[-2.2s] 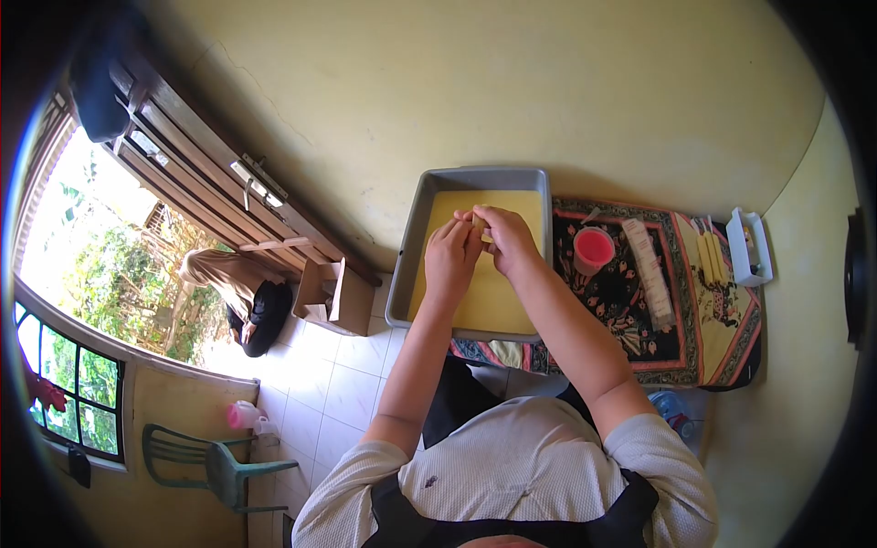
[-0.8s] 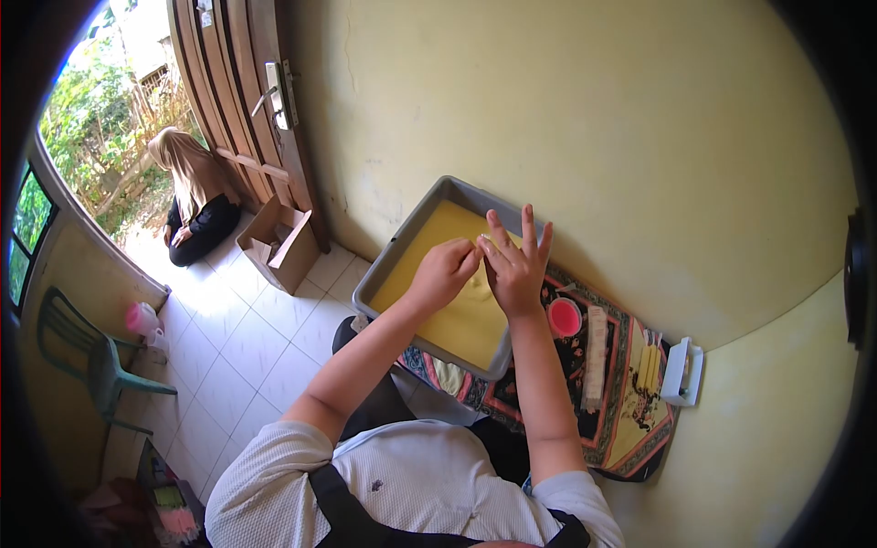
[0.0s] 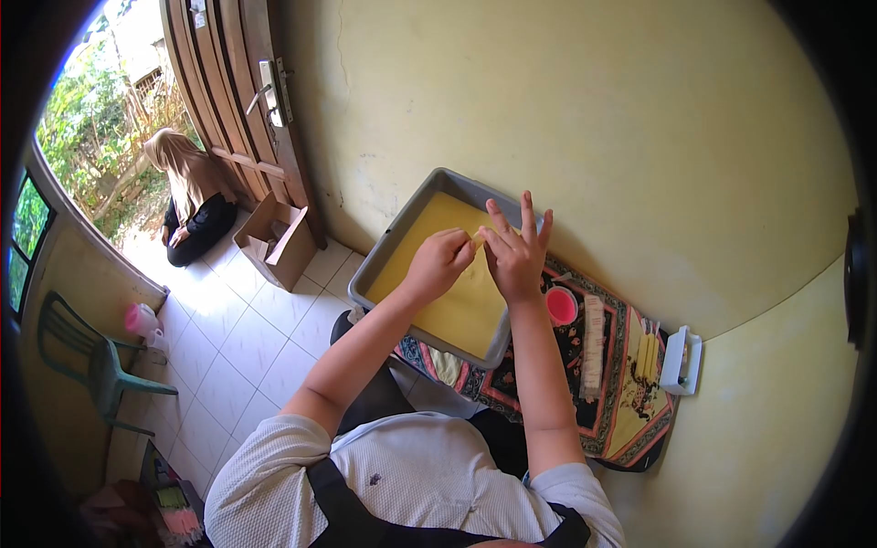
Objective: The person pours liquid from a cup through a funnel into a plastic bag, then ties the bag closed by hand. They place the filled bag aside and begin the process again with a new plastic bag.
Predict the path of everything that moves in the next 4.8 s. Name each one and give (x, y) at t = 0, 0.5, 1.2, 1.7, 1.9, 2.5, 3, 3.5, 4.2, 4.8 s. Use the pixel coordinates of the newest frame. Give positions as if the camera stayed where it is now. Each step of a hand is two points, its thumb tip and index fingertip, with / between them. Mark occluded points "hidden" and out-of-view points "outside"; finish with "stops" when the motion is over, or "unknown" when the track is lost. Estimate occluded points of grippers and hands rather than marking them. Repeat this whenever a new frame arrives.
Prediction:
narrow plastic bag of yellow liquid: (478, 247) (482, 240) (486, 239) (484, 232) (482, 237) (483, 251) (488, 245) (489, 241) (487, 262) (486, 251)
right hand: (485, 231)/(486, 230) (497, 223)/(499, 225) (501, 226)/(502, 227) (480, 244)/(472, 230) (479, 245)/(473, 231) (485, 233)/(485, 231) (499, 229)/(498, 229) (512, 226)/(503, 227) (487, 241)/(487, 237) (491, 230)/(496, 235)

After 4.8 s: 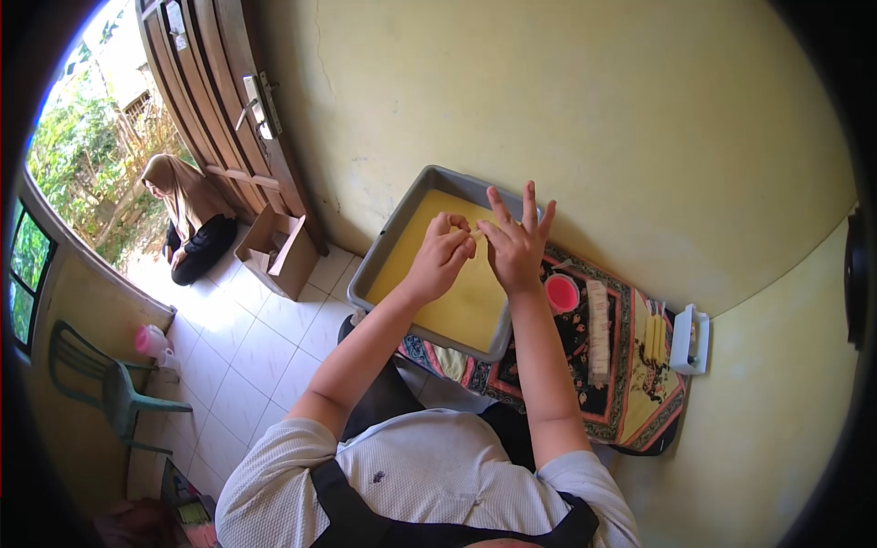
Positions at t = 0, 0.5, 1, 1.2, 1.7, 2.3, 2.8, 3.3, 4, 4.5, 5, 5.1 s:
narrow plastic bag of yellow liquid: (480, 244) (483, 239) (482, 251) (484, 251) (467, 259) (471, 274) (491, 281) (485, 276) (481, 264) (465, 276) (479, 265) (476, 268)
left hand: (471, 245)/(466, 254) (473, 241)/(473, 249) (470, 211)/(479, 192) (482, 208)/(508, 213) (484, 215)/(486, 215) (487, 233)/(488, 232) (493, 253)/(501, 252) (487, 248)/(494, 246) (475, 236)/(480, 225) (470, 228)/(469, 226) (474, 223)/(468, 218) (477, 217)/(469, 214)
right hand: (482, 223)/(488, 227) (489, 212)/(490, 214) (497, 203)/(500, 206) (499, 199)/(501, 200) (501, 208)/(500, 213) (492, 227)/(490, 228) (508, 240)/(499, 232) (495, 237)/(497, 225) (493, 239)/(495, 229) (484, 253)/(478, 228) (485, 231)/(508, 198) (488, 231)/(512, 199)

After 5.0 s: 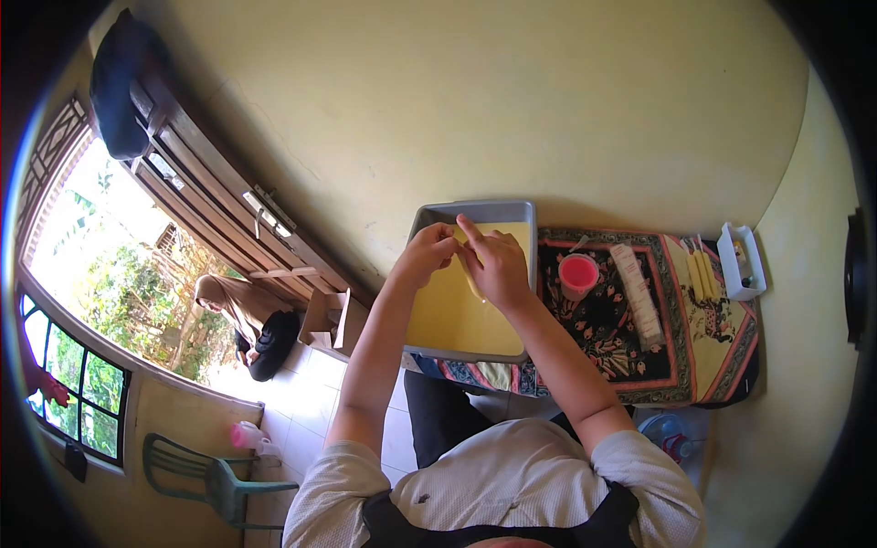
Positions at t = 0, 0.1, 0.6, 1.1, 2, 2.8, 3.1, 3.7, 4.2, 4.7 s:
narrow plastic bag of yellow liquid: (471, 279) (470, 283) (483, 258) (478, 269) (479, 269) (475, 268) (469, 273) (486, 276) (485, 279) (476, 280)
right hand: (462, 249)/(460, 213) (464, 247)/(463, 212) (472, 248)/(483, 209) (471, 248)/(470, 237) (473, 249)/(476, 242) (471, 254)/(467, 245) (470, 254)/(472, 246) (473, 255)/(477, 251) stops

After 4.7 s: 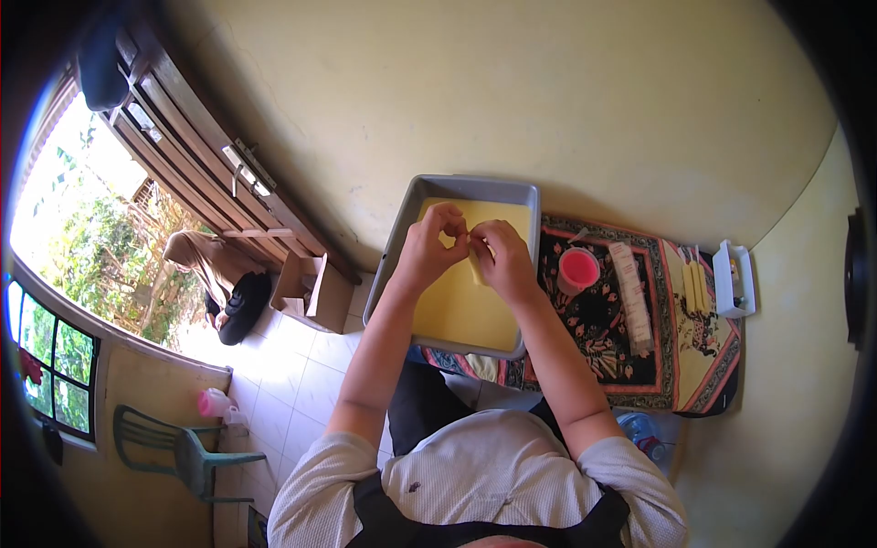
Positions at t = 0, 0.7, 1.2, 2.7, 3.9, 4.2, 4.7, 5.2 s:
narrow plastic bag of yellow liquid: (478, 267) (467, 269) (476, 273) (465, 269) (458, 278) (480, 279) (471, 273) (466, 278)
left hand: (465, 237)/(455, 211) (468, 239)/(458, 214) (467, 240)/(459, 222) (453, 232)/(463, 232) (466, 231)/(472, 232) (463, 240)/(470, 245) stops
right hand: (472, 243)/(475, 237) (477, 244)/(479, 239) (474, 246)/(477, 238) (465, 239)/(468, 232) (477, 235)/(486, 231) (479, 238)/(489, 233) (488, 234)/(484, 222) (478, 253)/(487, 242)

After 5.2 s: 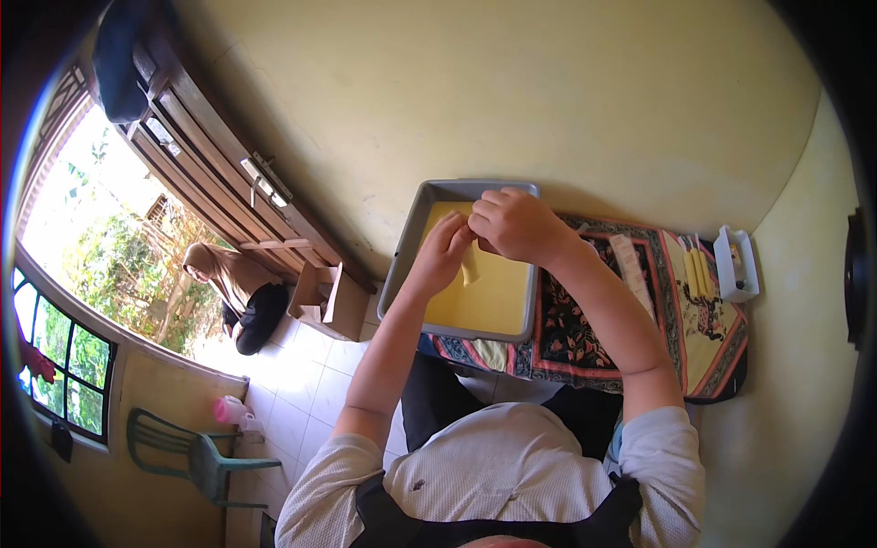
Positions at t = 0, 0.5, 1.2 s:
narrow plastic bag of yellow liquid: (469, 263) (484, 237) (459, 241)
left hand: (469, 227)/(469, 233) (473, 234)/(477, 242) (418, 203)/(432, 209)
right hand: (478, 239)/(485, 229) (487, 231)/(497, 225) (475, 269)/(476, 252)

